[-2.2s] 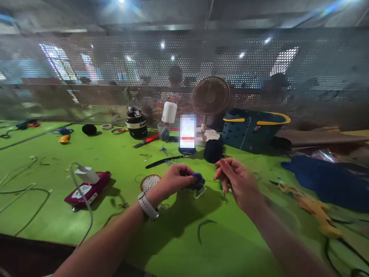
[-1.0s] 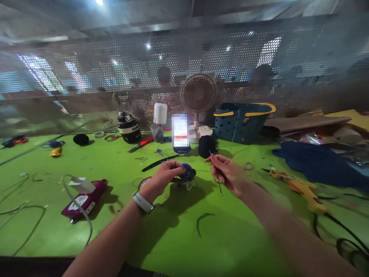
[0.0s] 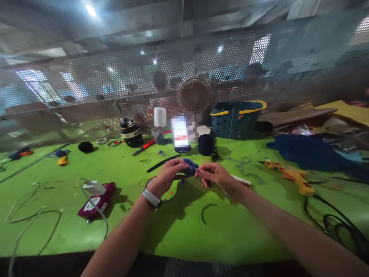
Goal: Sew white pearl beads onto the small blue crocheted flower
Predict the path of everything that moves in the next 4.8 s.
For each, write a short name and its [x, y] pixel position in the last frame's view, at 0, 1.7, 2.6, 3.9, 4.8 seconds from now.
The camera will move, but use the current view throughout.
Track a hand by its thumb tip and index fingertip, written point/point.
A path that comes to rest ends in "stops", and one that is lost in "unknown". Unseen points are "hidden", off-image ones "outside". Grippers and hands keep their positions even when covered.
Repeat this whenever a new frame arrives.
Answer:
blue crocheted flower with pearl beads: [190, 167] [190, 174] [190, 175] [195, 166] [194, 168]
sewing needle with thread: [197, 171] [213, 155] [218, 155] [201, 165] [200, 164]
left hand: [190, 165]/[187, 166] [189, 174]/[188, 173] [189, 172]/[188, 173] [193, 164]/[188, 160] [193, 164]/[188, 165]
right hand: [197, 172]/[198, 179] [222, 152]/[216, 153] [223, 146]/[224, 149] [200, 164]/[201, 168] [204, 166]/[198, 165]

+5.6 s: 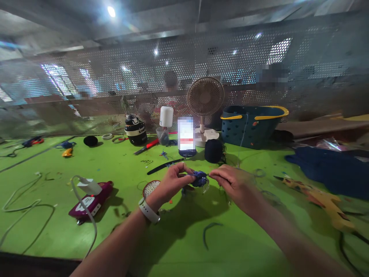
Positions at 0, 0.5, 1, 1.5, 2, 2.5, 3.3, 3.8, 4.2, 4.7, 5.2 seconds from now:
blue crocheted flower with pearl beads: [199, 179] [200, 181] [201, 182] [202, 181] [201, 178] [202, 180] [191, 180] [188, 173] [197, 182] stops
sewing needle with thread: [208, 175] [209, 176] [209, 178] [211, 177] [209, 171] [208, 172] [210, 177] [224, 160] [201, 178] [200, 178] [228, 154]
left hand: [196, 178]/[191, 175] [197, 178]/[192, 177] [198, 179]/[193, 177] [199, 178]/[195, 175] [199, 177]/[194, 175] [200, 178]/[195, 176] [191, 176]/[187, 173] [188, 169]/[184, 167] [200, 180]/[195, 177] [202, 185]/[194, 176] [198, 182]/[197, 173]
right hand: [211, 176]/[207, 176] [212, 176]/[209, 176] [211, 177]/[209, 178] [210, 176]/[209, 180] [211, 174]/[209, 174] [208, 172]/[210, 168] [209, 175]/[210, 181] [225, 163]/[225, 160] [201, 179]/[198, 177] [201, 182]/[202, 183] [224, 156]/[226, 163]

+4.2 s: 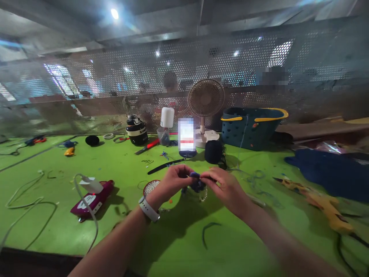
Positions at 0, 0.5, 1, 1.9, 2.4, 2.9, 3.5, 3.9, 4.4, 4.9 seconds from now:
blue crocheted flower with pearl beads: [197, 182] [198, 185] [197, 183] [194, 183] [195, 182] [194, 184] [197, 185] [201, 177] [202, 177] [198, 170]
sewing needle with thread: [201, 178] [200, 178] [227, 155] [214, 170] [209, 174] [221, 164] [203, 181] [207, 173] [208, 169] [219, 157]
left hand: [200, 180]/[194, 177] [202, 185]/[194, 176] [197, 182]/[197, 173] [195, 180]/[193, 172] [195, 181]/[192, 172] [194, 182]/[193, 173] [200, 182]/[198, 172] [203, 185]/[199, 165] [201, 182]/[199, 166] [197, 175]/[193, 165]
right hand: [201, 179]/[198, 177] [201, 182]/[201, 183] [223, 156]/[225, 163] [226, 165]/[218, 165] [208, 176]/[209, 182] [231, 161]/[230, 163] [199, 185]/[199, 183] [205, 175]/[205, 172] [208, 169]/[208, 170] [221, 160]/[219, 155]

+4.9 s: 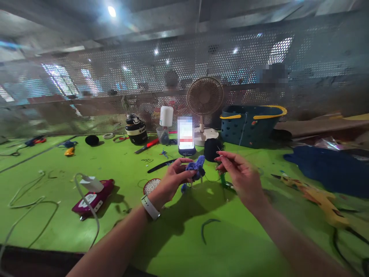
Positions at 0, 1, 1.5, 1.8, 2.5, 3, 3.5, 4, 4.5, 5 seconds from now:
sewing needle with thread: [217, 155] [206, 170] [207, 170] stops
left hand: [196, 173]/[192, 163] [196, 171]/[196, 162] [197, 171]/[196, 161] [198, 175]/[199, 162] [198, 174]/[199, 161] [197, 173]/[197, 160] [198, 175]/[199, 162] [200, 178]/[201, 164] stops
right hand: [219, 158]/[217, 153] [208, 171]/[206, 173] [209, 172]/[207, 174] [209, 170]/[209, 177] [212, 171]/[211, 175] [213, 172]/[211, 177] [214, 173]/[212, 177] [213, 172]/[212, 178] [209, 172]/[209, 179] [211, 172]/[210, 177]

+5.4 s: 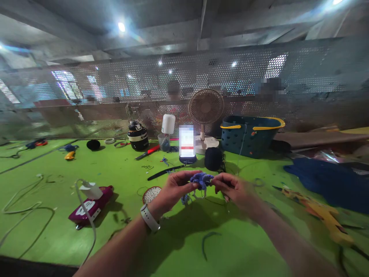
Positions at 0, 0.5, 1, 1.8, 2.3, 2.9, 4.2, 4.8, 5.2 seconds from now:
blue crocheted flower with pearl beads: [202, 180] [203, 182] [203, 182] [201, 181] [200, 185] [196, 177] [194, 179] [198, 187] [199, 184]
sewing needle with thread: [210, 181] [212, 182] hidden hidden hidden [252, 161] hidden [206, 180] [208, 177]
left hand: [200, 186]/[201, 173] [201, 187]/[202, 174] [202, 189]/[204, 176] [203, 188]/[203, 177] [206, 191]/[207, 182] [197, 183]/[197, 174] [190, 179]/[192, 175] [200, 187]/[199, 182] [200, 186]/[199, 179]
right hand: [212, 182]/[211, 187] [212, 184]/[211, 190] [210, 183]/[210, 186] [207, 187]/[209, 171] [205, 186]/[202, 187] [265, 158]/[257, 162] unknown

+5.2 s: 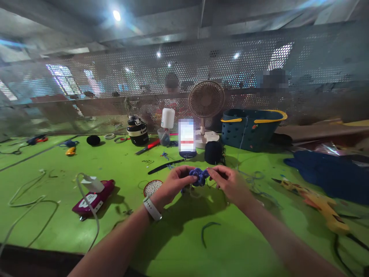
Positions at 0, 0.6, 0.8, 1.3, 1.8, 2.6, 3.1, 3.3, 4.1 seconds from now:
blue crocheted flower with pearl beads: [199, 177] [201, 175] [202, 174] [211, 167] [208, 172] [210, 170] [206, 176] [206, 177] [206, 181]
small blue crocheted petal: hidden hidden hidden [183, 188] [192, 179] [193, 174] [197, 169] [199, 176] [200, 179]
left hand: [199, 178]/[199, 172] [201, 179]/[199, 172] [200, 179]/[197, 169] [180, 190]/[188, 185] [192, 171]/[191, 172] [194, 173]/[192, 173] [196, 171]/[197, 157] [199, 178]/[204, 172] [200, 179]/[193, 176]
right hand: [206, 169]/[206, 178] [204, 174]/[203, 177] [201, 177]/[201, 176] [211, 172]/[211, 170] [209, 174]/[209, 173] [210, 173]/[211, 173] [207, 178]/[206, 177] [207, 180]/[206, 178] [207, 182]/[207, 179]

